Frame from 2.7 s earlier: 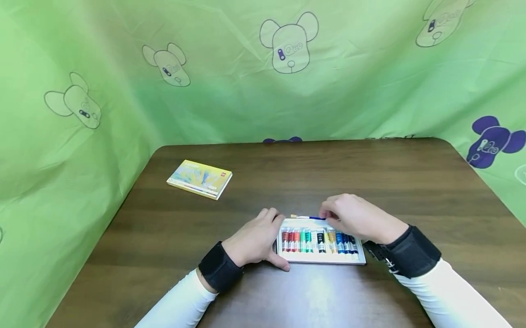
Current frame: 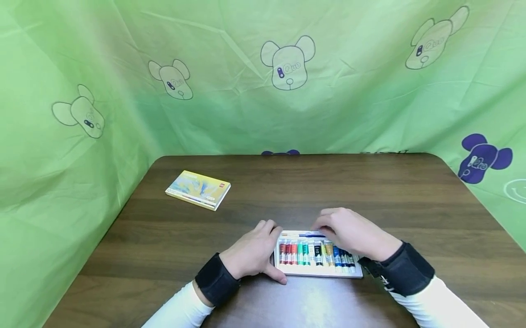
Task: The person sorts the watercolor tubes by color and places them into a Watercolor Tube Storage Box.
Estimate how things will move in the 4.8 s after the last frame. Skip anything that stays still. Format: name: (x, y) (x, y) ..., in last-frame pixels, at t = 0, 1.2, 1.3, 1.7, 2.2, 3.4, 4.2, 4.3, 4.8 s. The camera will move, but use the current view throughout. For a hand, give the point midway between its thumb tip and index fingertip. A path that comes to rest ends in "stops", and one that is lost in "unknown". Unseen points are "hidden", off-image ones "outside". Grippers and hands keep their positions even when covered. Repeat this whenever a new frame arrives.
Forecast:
blue-handled paintbrush: (307, 235) (309, 235) (309, 235) (309, 235) (310, 233) (309, 230) (310, 227) stops
white tray of watercolor tubes: (318, 253) (318, 253) (318, 253) (316, 252) (316, 251) (314, 247) (313, 243) stops
yellow watercolor box sleeve: (198, 190) (198, 190) (198, 190) (198, 190) (198, 190) (200, 188) (197, 196) (199, 197) (211, 205)
left hand: (290, 258) (290, 256) (290, 257) (290, 256) (275, 236) (208, 190) (208, 198) (210, 199) (223, 206)
right hand: (324, 233) (337, 253) (337, 254) (336, 256) (336, 254) (333, 253) (334, 249) stops

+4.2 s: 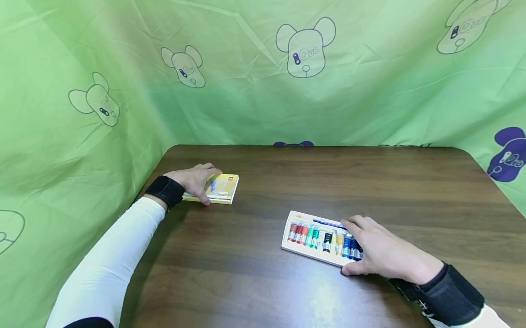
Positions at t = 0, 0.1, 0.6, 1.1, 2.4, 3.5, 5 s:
white tray of watercolor tubes: (325, 240) (325, 239) (328, 237) (329, 237) (324, 228) (324, 232) (323, 239)
yellow watercolor box sleeve: (209, 187) (210, 188) (223, 196) (238, 205) (250, 211) (254, 215) (265, 223)
left hand: (219, 189) (222, 190) (234, 198) (250, 208) (265, 214) (268, 218) (278, 224)

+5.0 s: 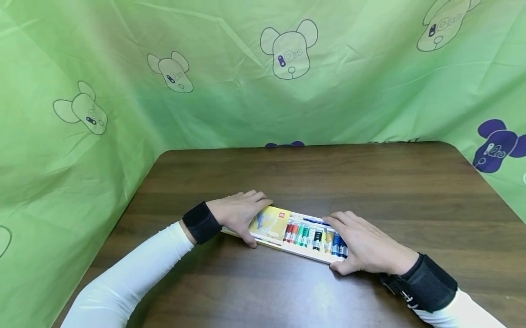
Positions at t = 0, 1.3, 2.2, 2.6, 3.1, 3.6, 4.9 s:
yellow watercolor box sleeve: (256, 224) (258, 226) (270, 229) (274, 231) (281, 234) stops
left hand: (270, 225) (250, 225) (261, 229) (266, 230) (272, 233) stops

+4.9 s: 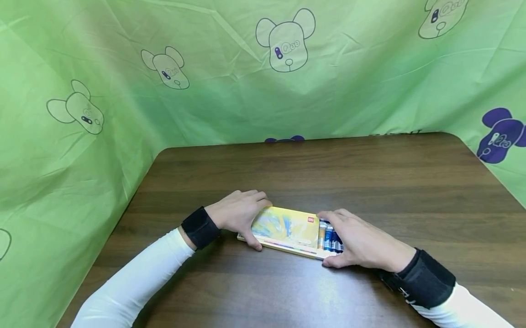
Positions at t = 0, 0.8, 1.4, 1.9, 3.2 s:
yellow watercolor box sleeve: (280, 229) (285, 229) (292, 230) (296, 230) hidden
left hand: (272, 229) (276, 229) (284, 230) (288, 231) unknown
right hand: (326, 239) (339, 239) stops

